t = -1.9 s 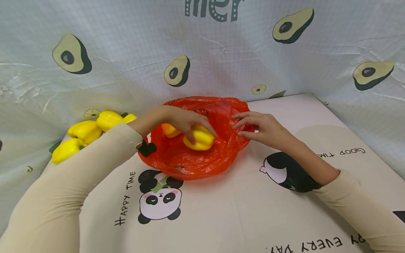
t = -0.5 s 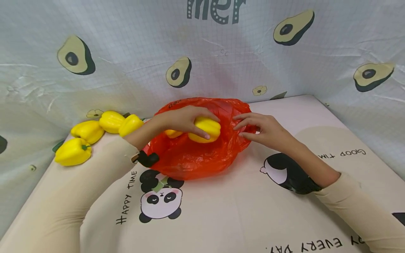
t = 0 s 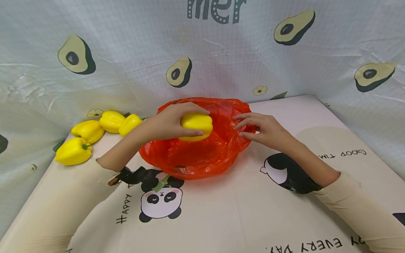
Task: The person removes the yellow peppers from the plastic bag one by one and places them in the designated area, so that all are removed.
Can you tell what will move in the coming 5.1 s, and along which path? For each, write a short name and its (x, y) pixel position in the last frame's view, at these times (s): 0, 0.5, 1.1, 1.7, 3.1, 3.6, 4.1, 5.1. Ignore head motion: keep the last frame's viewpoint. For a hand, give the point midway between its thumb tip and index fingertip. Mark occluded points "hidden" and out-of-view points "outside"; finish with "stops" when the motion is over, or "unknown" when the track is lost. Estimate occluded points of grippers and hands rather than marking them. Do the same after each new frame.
yellow bell pepper: (196, 127) (180, 135) (164, 145) (147, 152) (127, 159) (119, 164) (110, 162) (98, 154)
left hand: (203, 126) (187, 132) (169, 141) (151, 147) (131, 152) (122, 156) (112, 154) (100, 148)

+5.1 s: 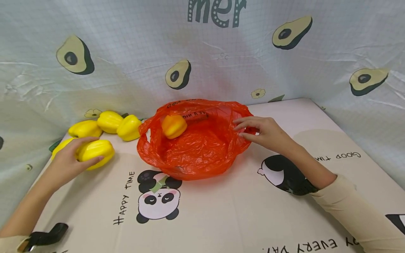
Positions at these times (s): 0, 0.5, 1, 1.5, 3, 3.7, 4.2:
yellow bell pepper: (96, 154) (96, 150) (99, 146) (99, 145) stops
left hand: (98, 148) (98, 147) (100, 144) (101, 142) (104, 143) stops

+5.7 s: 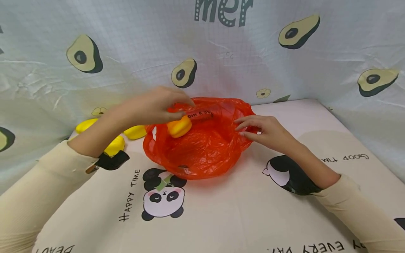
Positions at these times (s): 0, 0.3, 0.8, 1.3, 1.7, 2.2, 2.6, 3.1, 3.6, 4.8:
yellow bell pepper: (179, 126) (179, 126) (179, 126) (179, 126) (179, 126) (176, 122) (177, 124) (179, 123) (187, 124) (197, 121)
left hand: (186, 113) (188, 114) (189, 115) (197, 118) (199, 121) (190, 122) (179, 118) (184, 126) (195, 123) (201, 124)
right hand: (236, 134) (236, 133) (235, 132) (235, 133) (236, 133) (231, 135) (228, 134) (229, 134) (229, 136) (235, 133)

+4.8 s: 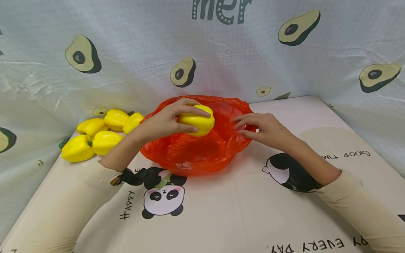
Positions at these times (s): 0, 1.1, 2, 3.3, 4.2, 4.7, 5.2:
yellow bell pepper: (197, 120) (183, 119) (176, 118) (160, 114) (134, 112) (122, 116) (118, 117)
left hand: (201, 123) (187, 123) (180, 122) (164, 117) (137, 113) (124, 115) (121, 115)

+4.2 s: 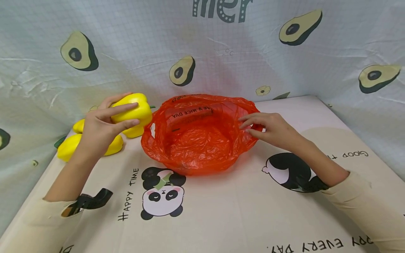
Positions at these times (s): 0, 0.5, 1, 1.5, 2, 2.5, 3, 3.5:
yellow bell pepper: (132, 111) (119, 115) (116, 116) (119, 122) (126, 128) (130, 132) (133, 135) (133, 135)
left hand: (135, 113) (122, 114) (118, 115) (121, 118) (128, 123) (132, 130) (135, 135) (134, 134)

